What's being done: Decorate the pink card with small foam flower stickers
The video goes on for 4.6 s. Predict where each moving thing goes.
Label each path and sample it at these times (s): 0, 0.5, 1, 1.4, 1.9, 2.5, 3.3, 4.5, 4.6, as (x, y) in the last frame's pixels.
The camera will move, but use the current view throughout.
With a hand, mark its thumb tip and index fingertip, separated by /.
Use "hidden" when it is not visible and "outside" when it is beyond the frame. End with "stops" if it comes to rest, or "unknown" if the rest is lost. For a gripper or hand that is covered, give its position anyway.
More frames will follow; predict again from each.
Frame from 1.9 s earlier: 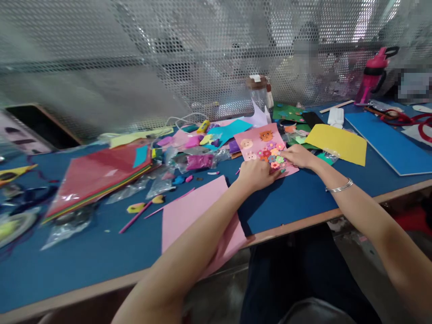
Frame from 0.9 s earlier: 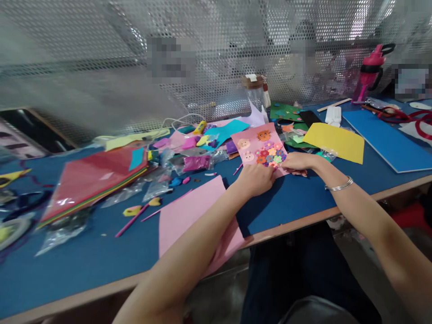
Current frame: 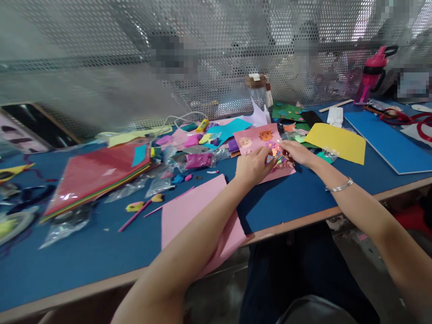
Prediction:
left hand: (278, 158)/(270, 155) (276, 157)/(276, 148) (272, 152)/(272, 154) (273, 155)/(269, 159) (271, 150)/(273, 151) (273, 148)/(274, 145) (271, 146)/(271, 147) (240, 137)/(238, 127) (226, 130)/(224, 119)
right hand: (277, 141)/(280, 154) (274, 138)/(264, 161) (271, 153)/(268, 151) (272, 158)/(271, 161) (272, 147)/(274, 156) (274, 151)/(269, 154) (273, 153)/(275, 158) (285, 143)/(288, 145) (284, 144)/(288, 147)

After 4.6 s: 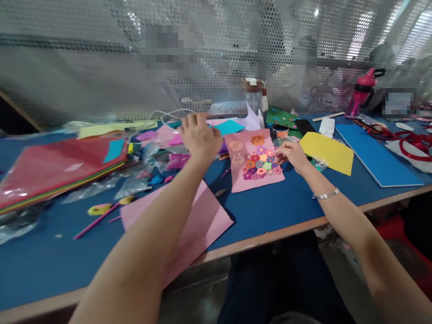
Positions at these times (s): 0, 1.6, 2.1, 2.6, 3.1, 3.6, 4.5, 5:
clear plastic bag of yellow clay: hidden hidden (255, 145) (271, 144) (250, 154) (252, 159) (251, 152) (254, 152)
left hand: (216, 132)/(215, 121) (220, 134)/(206, 139) (254, 113)/(254, 129) (255, 144)/(251, 151) (257, 168)/(252, 172) (253, 162)/(252, 172) (238, 152)/(233, 144) (245, 159)/(246, 157)
right hand: (276, 151)/(280, 154) (273, 152)/(270, 152) (261, 151)/(265, 158) (274, 139)/(283, 149) (253, 165)/(262, 173) (256, 157)/(261, 171) (258, 157)/(266, 157) (261, 154)/(266, 159)

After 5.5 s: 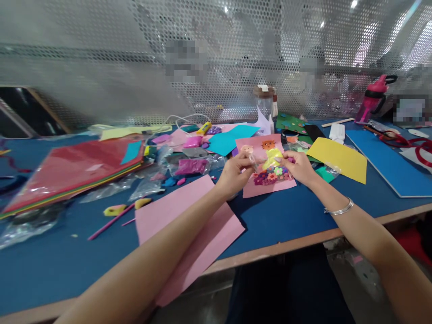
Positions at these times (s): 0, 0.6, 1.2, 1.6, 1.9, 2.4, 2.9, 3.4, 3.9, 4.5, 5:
clear plastic bag of yellow clay: (270, 158) (270, 164) (276, 152) (277, 152) (284, 147) (296, 156) stops
small yellow clay piece: hidden hidden (252, 157) (253, 157) (251, 157) (257, 158) (269, 169) (272, 165) (271, 170) (268, 164) (269, 162)
left hand: (259, 166)/(261, 171) (267, 174)/(265, 175) (257, 158)/(252, 154) (255, 157)/(253, 160) (252, 156)/(250, 162) (255, 162)/(257, 160) (268, 175)/(267, 175) (266, 172)/(270, 172) (267, 174)/(267, 174) (260, 168)/(263, 166) (264, 166)/(266, 166)
right hand: (275, 158)/(283, 166) (272, 164)/(277, 171) (283, 153)/(288, 161) (282, 153)/(289, 162) (287, 149)/(291, 157) (294, 144)/(301, 148) (264, 170)/(268, 180) (267, 167)/(274, 173) (267, 170)/(277, 178) (274, 162)/(271, 170) (274, 160)/(283, 170)

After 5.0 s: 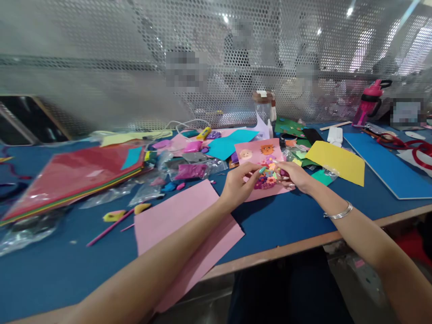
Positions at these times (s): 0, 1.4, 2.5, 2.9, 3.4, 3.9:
right hand: (273, 164)/(281, 173) (272, 169)/(272, 175) (269, 169)/(274, 179) (270, 167)/(277, 176) (269, 170)/(274, 179) (270, 172)/(273, 180)

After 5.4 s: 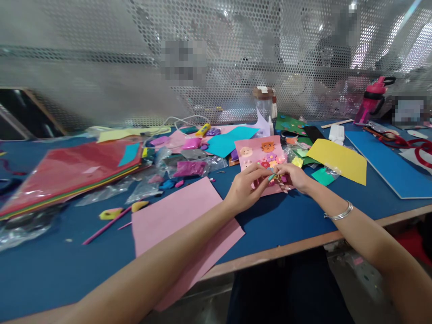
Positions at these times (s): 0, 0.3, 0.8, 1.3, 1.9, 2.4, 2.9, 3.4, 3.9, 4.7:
small yellow clay piece: (275, 174) (272, 172) (270, 169) (268, 165) (269, 167) (268, 168) (268, 168) (259, 162) (251, 162) (256, 168)
left hand: (269, 178)/(275, 175) (269, 177)/(273, 176) (267, 174)/(271, 172) (263, 169)/(266, 167) (266, 171)/(269, 169) (265, 171)/(267, 170) (265, 170)/(268, 171) (256, 166)/(259, 168) (249, 166)/(247, 180) (254, 171)/(254, 171)
right hand: (279, 176)/(278, 175) (285, 174)/(280, 167) (272, 165)/(274, 174) (270, 169)/(275, 176) (269, 170)/(274, 179) (270, 170)/(271, 177) (268, 171)/(267, 176) (271, 170)/(272, 174) (273, 166)/(285, 173) (302, 199)/(322, 203)

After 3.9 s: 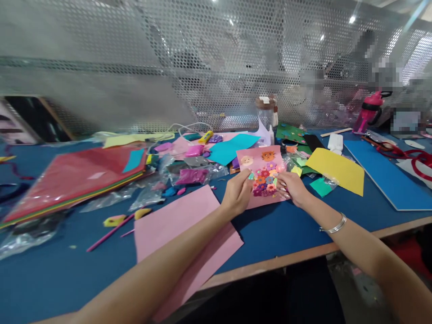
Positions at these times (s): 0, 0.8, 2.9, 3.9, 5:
small yellow clay piece: (251, 173) (256, 178) (299, 190) hidden hidden
left hand: (250, 177)/(247, 190) (253, 181)/(253, 181) (298, 200)/(304, 191) (272, 197)/(278, 194) (281, 192)/(275, 194)
right hand: (272, 176)/(284, 183) (300, 210)/(319, 215) (293, 185)/(297, 188) (298, 187)/(295, 179) (290, 176)/(287, 183)

